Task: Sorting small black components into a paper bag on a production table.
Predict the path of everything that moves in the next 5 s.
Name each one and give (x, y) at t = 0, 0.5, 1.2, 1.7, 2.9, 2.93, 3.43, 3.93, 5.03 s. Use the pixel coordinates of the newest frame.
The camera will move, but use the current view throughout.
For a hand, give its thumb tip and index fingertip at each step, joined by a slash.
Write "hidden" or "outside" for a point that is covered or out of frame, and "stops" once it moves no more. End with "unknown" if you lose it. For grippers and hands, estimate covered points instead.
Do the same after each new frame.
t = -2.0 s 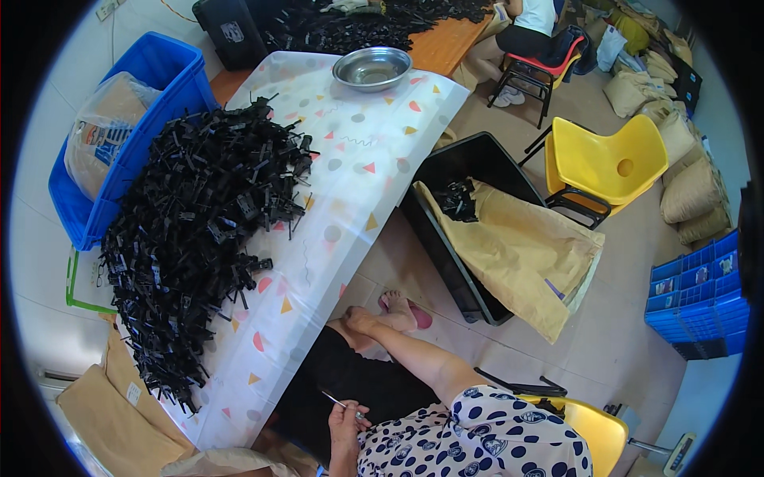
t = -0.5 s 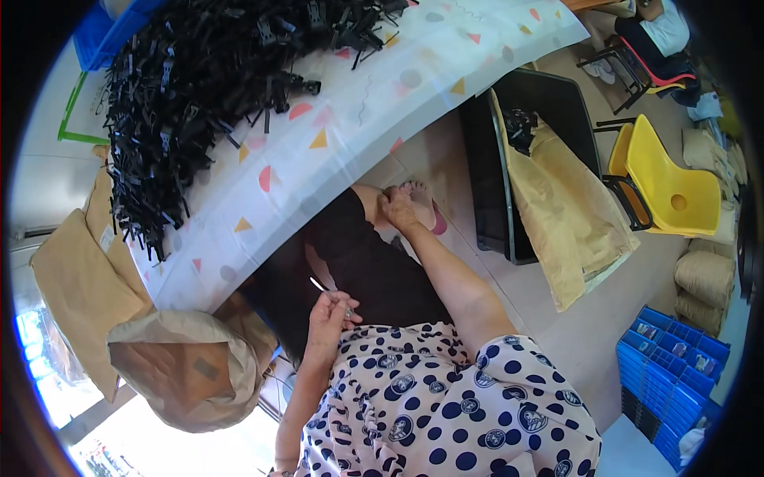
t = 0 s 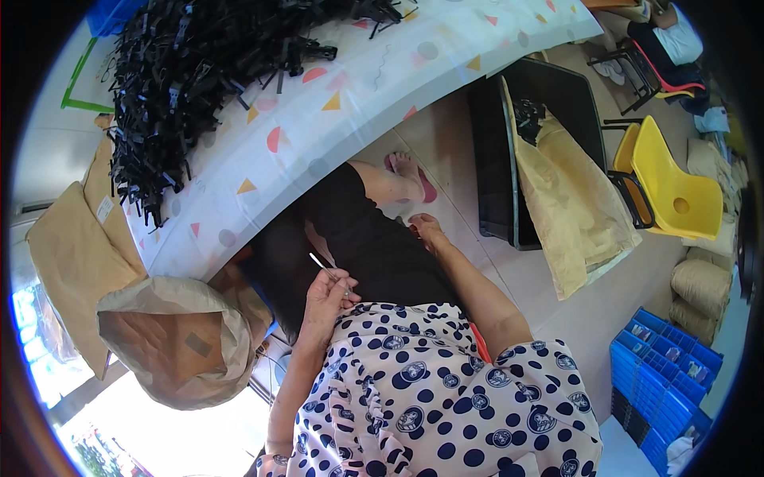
small metal trimming knife: (325, 270) (329, 233) hidden hidden (267, 333) (268, 335) (260, 304) (271, 298) (282, 304)
small black plastic component: hidden hidden (289, 68) (245, 135) (268, 323) (271, 324) (276, 324) (281, 317) (284, 310)
left hand: (343, 279)/(346, 275) (348, 263)/(317, 223) (336, 290)/(319, 266) (272, 255)/(245, 235) (276, 318)/(272, 301) (278, 318)/(274, 302) (276, 333)/(275, 331) (287, 332)/(280, 330) (301, 323)/(276, 303)
right hand: (409, 216)/(407, 220) (337, 253)/(330, 242) (296, 90)/(296, 82) (254, 109)/(248, 125) (280, 345)/(279, 347) (281, 346)/(280, 349) (270, 312)/(272, 315) (281, 308)/(281, 310) (290, 312)/(291, 313)

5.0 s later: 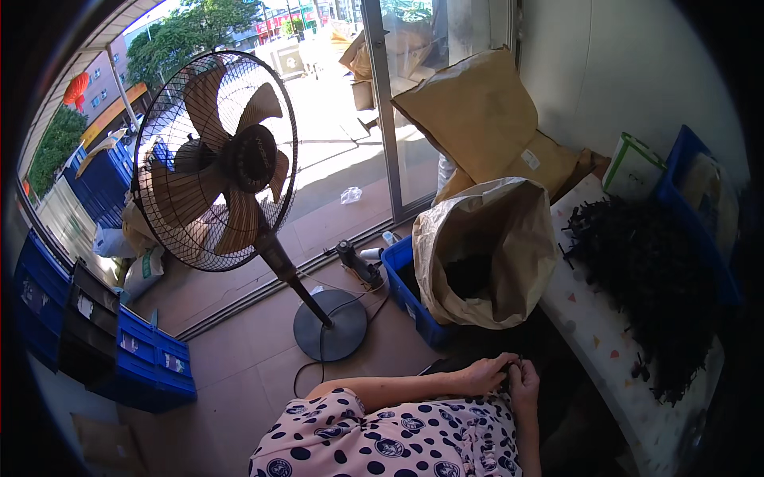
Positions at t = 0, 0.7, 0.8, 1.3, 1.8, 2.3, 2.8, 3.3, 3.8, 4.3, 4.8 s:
left hand: (503, 375)/(516, 355) (512, 359)/(527, 344) (512, 363)/(527, 348) (506, 367)/(521, 353) (507, 366)/(522, 352) (510, 367)/(527, 352) (508, 368)/(526, 357) (513, 364)/(525, 359) (503, 383)/(522, 367) (505, 374)/(514, 363) (509, 374)/(517, 364)
right hand: (514, 368)/(510, 367) (532, 366)/(523, 357) (526, 368)/(521, 355) (517, 370)/(512, 357) (522, 370)/(513, 356) (522, 368)/(517, 354) (520, 370)/(515, 355) (523, 369)/(515, 364) (521, 371)/(514, 377) (520, 373)/(507, 376) (521, 372)/(508, 375)

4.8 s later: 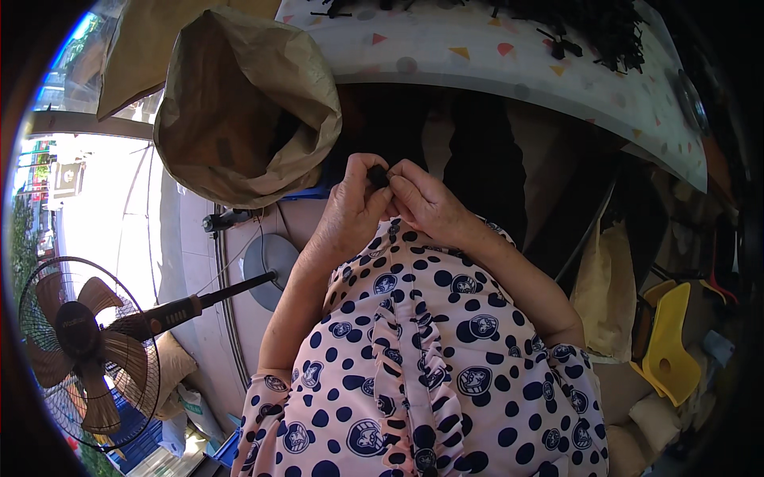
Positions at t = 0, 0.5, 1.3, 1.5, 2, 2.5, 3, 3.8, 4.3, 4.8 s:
small metal trimming knife: (400, 171) (399, 172) hidden hidden hidden hidden hidden (399, 164) (399, 168) (417, 151)
small black plastic component: (377, 176) (341, 160) hidden hidden hidden hidden hidden hidden hidden hidden
small black plastic component: (563, 47) (563, 47) (553, 46) (536, 33) (466, 37) (406, 141) (393, 142) (381, 160) (389, 165) (369, 160)
left hand: (385, 190)/(382, 171) (346, 163)/(347, 148) (265, 139)/(251, 112) (312, 125)/(307, 105) (385, 86)/(392, 78) (398, 137)/(422, 141) (399, 146)/(400, 128) (393, 171)/(387, 145) (392, 179)/(389, 154) (360, 155)/(365, 136)
right hand: (393, 177)/(386, 191) (401, 180)/(396, 185) (548, 52)/(564, 59) (532, 38)/(535, 54) (483, 51)/(479, 35) (427, 141)/(414, 131) (436, 163)/(416, 139) (404, 166)/(397, 170) (401, 171)/(399, 176) (408, 160)/(398, 165)

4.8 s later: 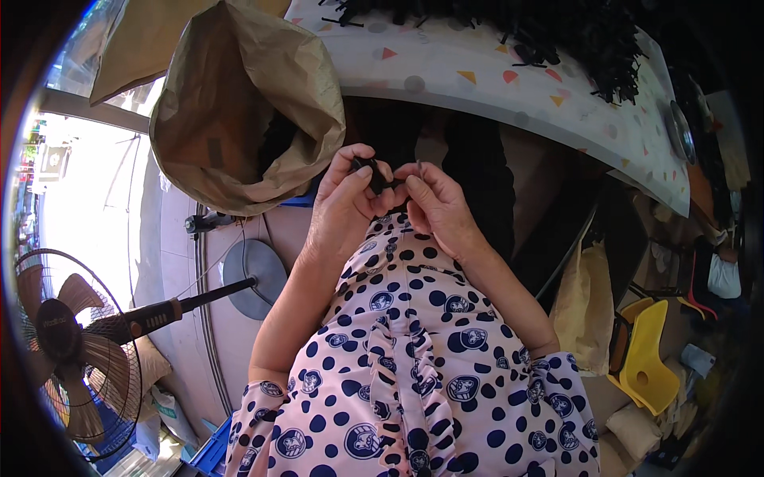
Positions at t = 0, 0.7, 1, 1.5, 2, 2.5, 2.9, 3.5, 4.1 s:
small metal trimming knife: (419, 169) (426, 170) (405, 176) (399, 178) hidden hidden hidden hidden (417, 144)
small black plastic component: (374, 175) (399, 193) (394, 178) (396, 172) (394, 178) (239, 135) hidden hidden hidden
small black plastic component: hidden hidden hidden hidden hidden (525, 49) (487, 41) (419, 125) (407, 141)
left hand: (365, 169)/(371, 150) (403, 208)/(414, 177) (392, 194)/(394, 165) (392, 187)/(394, 157) (382, 191)/(394, 162) (236, 138)/(230, 113) (386, 112)/(369, 78) (415, 149)/(420, 115) (401, 155)/(406, 132)
right hand: (410, 177)/(399, 181) (406, 186)/(403, 178) (412, 179)/(392, 175) (406, 179)/(388, 169) (393, 186)/(380, 170) (505, 67)/(509, 52) (485, 57)/(491, 57) (416, 132)/(423, 118) (425, 144)/(408, 132)

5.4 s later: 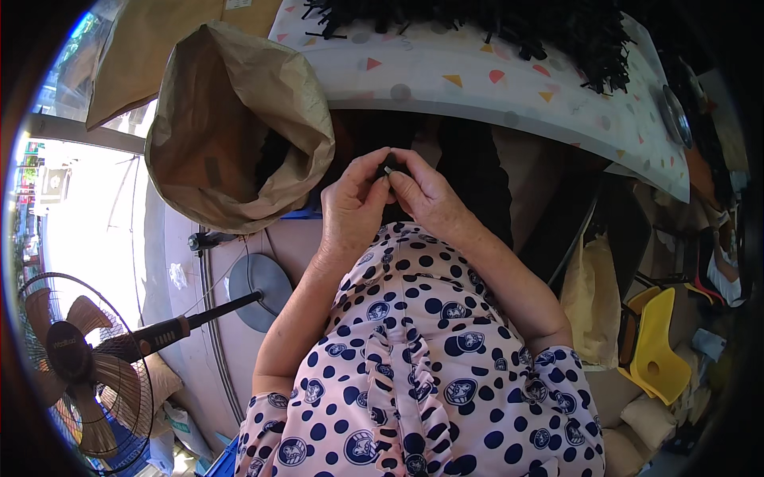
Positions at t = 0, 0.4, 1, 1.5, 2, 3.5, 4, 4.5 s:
small metal trimming knife: (388, 171) (385, 185) (398, 184) (410, 183) (404, 190) hidden (561, 65) (538, 84)
small black plastic component: (389, 163) (385, 178) (352, 171) (386, 204) (386, 203) hidden hidden hidden
small black plastic component: hidden hidden hidden hidden hidden (522, 52) (551, 58) (524, 68)
left hand: (382, 181)/(386, 151) (381, 195)/(383, 167) (355, 181)/(351, 160) (377, 203)/(383, 177) (386, 223)/(391, 190) outside unknown
right hand: (390, 176)/(381, 159) (386, 189)/(376, 175) (390, 189)/(384, 175) (400, 197)/(398, 195) (387, 207)/(395, 212) (512, 57)/(531, 58) (551, 66)/(560, 70) (529, 83)/(539, 71)

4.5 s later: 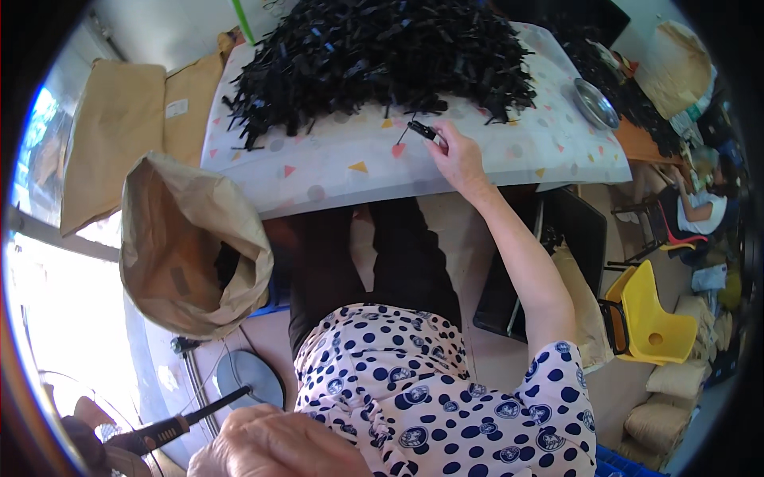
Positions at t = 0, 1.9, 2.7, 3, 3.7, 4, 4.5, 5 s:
small metal trimming knife: (437, 140) (319, 296) (341, 273) (346, 273) (325, 290) (327, 287) (446, 179) (509, 122)
small black plastic component: (420, 130) (311, 299) (327, 301) (330, 298) (321, 286) (324, 286) (245, 275) hidden
left hand: outside (317, 306)/(306, 288) (316, 304)/(320, 273) (330, 307)/(334, 281) (322, 299)/(317, 275) (324, 299)/(319, 274) (247, 289)/(241, 266) (207, 285)/(197, 266)
right hand: (429, 142)/(434, 127) (323, 301)/(321, 299) (334, 289)/(326, 280) (332, 293)/(330, 285) (330, 290)/(316, 279) (330, 287)/(317, 277) (366, 227)/(365, 218) (510, 129)/(510, 113)

